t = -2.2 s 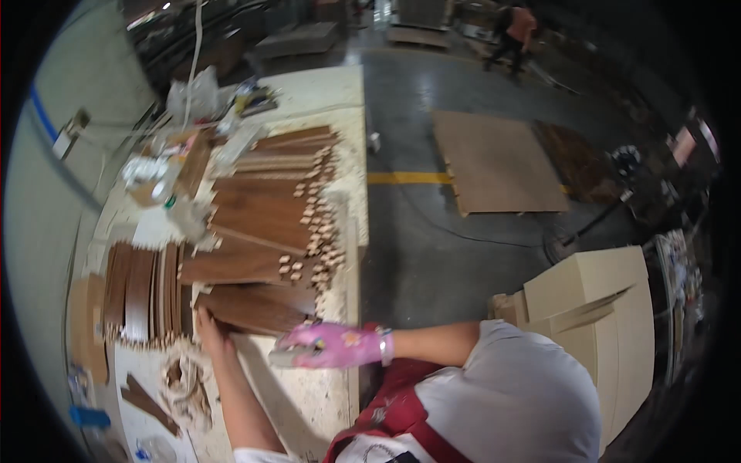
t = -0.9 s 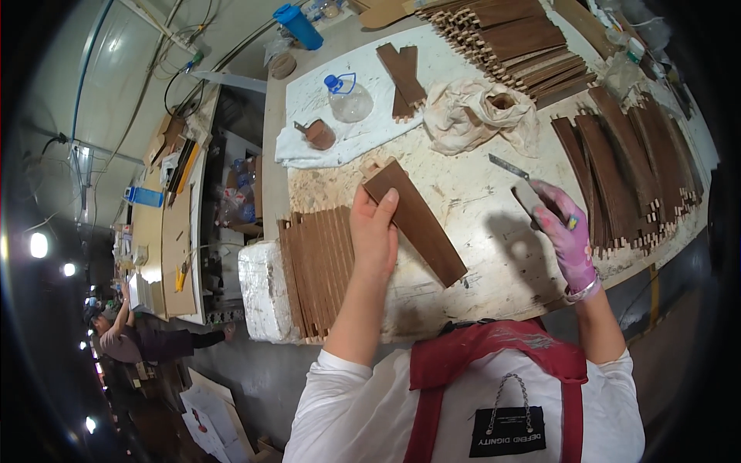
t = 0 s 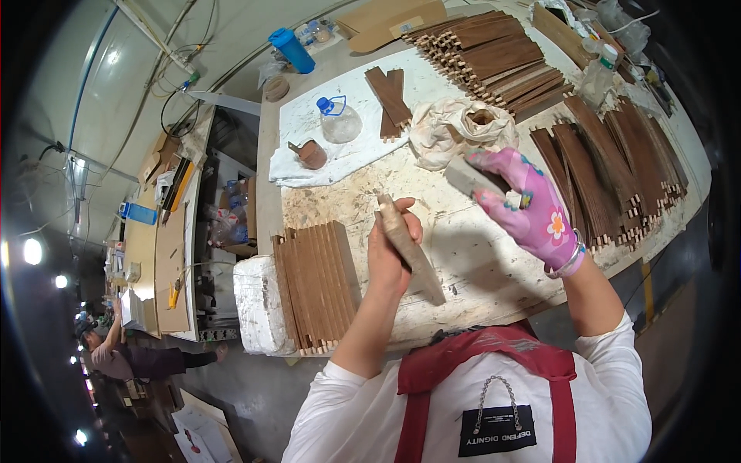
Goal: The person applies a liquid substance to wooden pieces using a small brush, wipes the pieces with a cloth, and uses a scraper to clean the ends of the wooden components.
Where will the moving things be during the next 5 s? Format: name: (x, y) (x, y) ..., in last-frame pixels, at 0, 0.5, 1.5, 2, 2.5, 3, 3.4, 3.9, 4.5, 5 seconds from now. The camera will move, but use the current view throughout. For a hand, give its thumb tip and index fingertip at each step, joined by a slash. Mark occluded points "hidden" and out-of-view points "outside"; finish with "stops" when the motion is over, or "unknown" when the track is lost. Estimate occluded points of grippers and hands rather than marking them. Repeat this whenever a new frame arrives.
grey sanding block: (472, 179) (405, 219) (493, 260) (477, 280) (517, 253) (463, 277) (538, 247) (604, 250) (520, 256) (549, 209)
brown wooden slats with dowels: (409, 249) (408, 274) (421, 233) (421, 239) (434, 216) (437, 219) (475, 200) (597, 171) (606, 176) hidden
brown wooden slats with dowels: hidden hidden hidden hidden hidden hidden hidden hidden (331, 281) (454, 227)
left hand: (389, 211)/(407, 198) (392, 220)/(408, 201) (423, 214)/(440, 214) (424, 213)/(443, 218) (422, 202)/(436, 201) (444, 209)/(428, 188) (465, 197)/(454, 177) (576, 177)/(559, 159) (324, 233)/(307, 214) (437, 204)/(420, 181)
right hand: (479, 197)/(477, 162) (425, 239)/(410, 201) (504, 280)/(502, 240) (504, 285)/(481, 277) (524, 274)/(525, 240) (487, 288)/(467, 270) (552, 263)/(547, 241) (602, 270)/(615, 246) (527, 274)/(525, 244) (549, 231)/(557, 200)

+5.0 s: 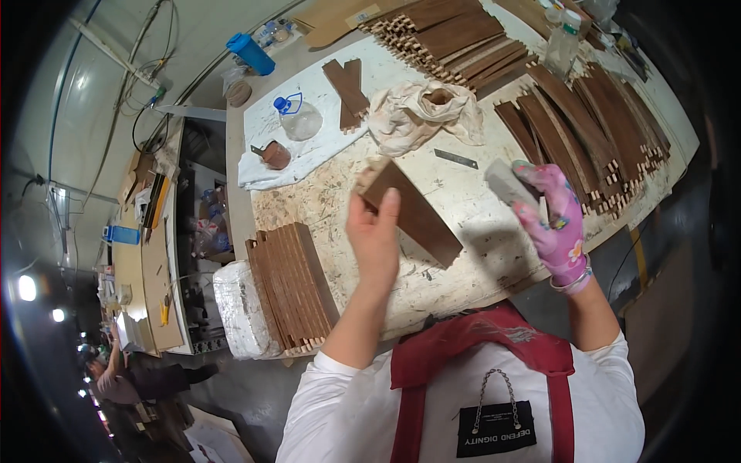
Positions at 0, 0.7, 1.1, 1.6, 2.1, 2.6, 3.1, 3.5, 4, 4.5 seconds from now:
grey sanding block: (509, 185) (496, 145) (429, 200) (440, 151) (489, 190) (467, 244) (459, 254) (490, 229) (447, 250) (474, 216)
brown wooden slats with dowels: (411, 214) (431, 214) (417, 233) (409, 226) (414, 218) (399, 215) (400, 211) (391, 193) (389, 199) (374, 210)
left hand: (389, 192)/(372, 171) (412, 191)/(408, 171) (372, 169)/(413, 151) (364, 173)/(395, 154) (376, 185)/(386, 177) (364, 178)/(390, 178) (359, 172)/(398, 174) (360, 162)/(386, 158) (374, 167)/(385, 164) (357, 176)/(368, 171)
right hand: (512, 208)/(517, 175) (485, 167)/(486, 132) (446, 223)/(439, 177) (451, 169)/(446, 141) (506, 187)/(491, 185) (484, 259)/(472, 222) (482, 260)/(463, 256) (507, 248)/(496, 220) (474, 263)/(449, 246) (505, 211)/(485, 207)

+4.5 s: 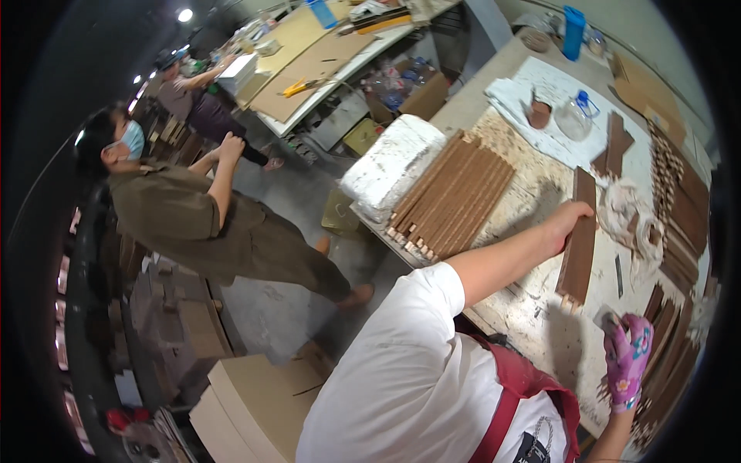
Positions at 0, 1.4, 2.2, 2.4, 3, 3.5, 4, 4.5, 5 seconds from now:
grey sanding block: (609, 321) (629, 394) (613, 321) (610, 299) (595, 278) (578, 281) (579, 274) (584, 313) (603, 303)
brown wooden slats with dowels: (578, 237) (648, 344) hidden hidden hidden hidden hidden hidden hidden
brown wooden slats with dowels: hidden hidden hidden hidden hidden hidden (485, 209) (483, 216) (532, 249)
left hand: (593, 208)/(596, 213) (652, 301)/(638, 292) (514, 186)/(517, 169) (517, 187)/(522, 166) (448, 266)/(452, 254) (510, 226)/(505, 195) (503, 211)/(505, 193) (493, 219)/(496, 201) (538, 240)/(541, 225)
right hand: (618, 341)/(622, 324) (621, 409)/(632, 399) (615, 335)/(622, 314) (621, 307)/(618, 290) (601, 280)/(589, 271) (588, 282)/(572, 276) (587, 275)/(574, 270) (594, 315)/(583, 311) (616, 306)/(600, 297)

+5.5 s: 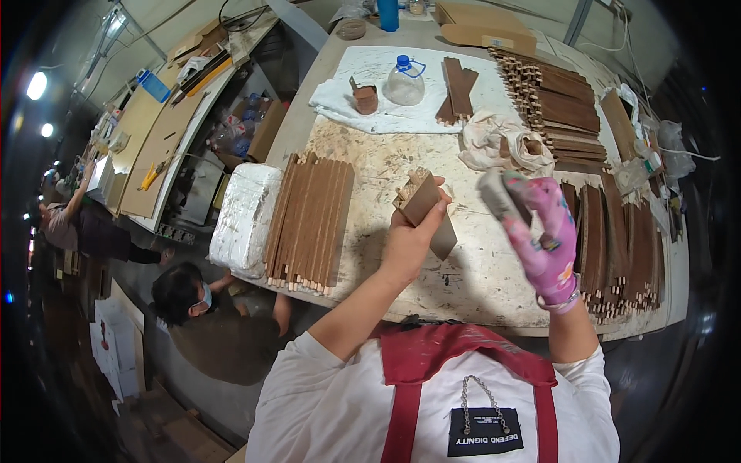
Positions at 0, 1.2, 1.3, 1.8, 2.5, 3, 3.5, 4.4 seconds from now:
grey sanding block: (502, 197) (502, 223) (504, 225) (512, 230) (513, 233) (498, 224) (468, 185) (340, 257)
brown wooden slats with dowels: (426, 214) (379, 251) (380, 254) (398, 228) (409, 226) (391, 221) (424, 222) (337, 235)
left hand: (443, 204)/(440, 183) (394, 257)/(376, 240) (393, 261)/(375, 241) (409, 240)/(397, 217) (415, 241)/(409, 214) (396, 218)/(393, 197) (442, 253)/(401, 198) (356, 273)/(340, 216)
right hand: (504, 221)/(508, 185) (513, 217)/(508, 211) (513, 219)/(507, 214) (523, 230)/(510, 228) (524, 230)/(509, 229) (509, 223)/(502, 213) (496, 196)/(466, 180) (363, 279)/(348, 235)

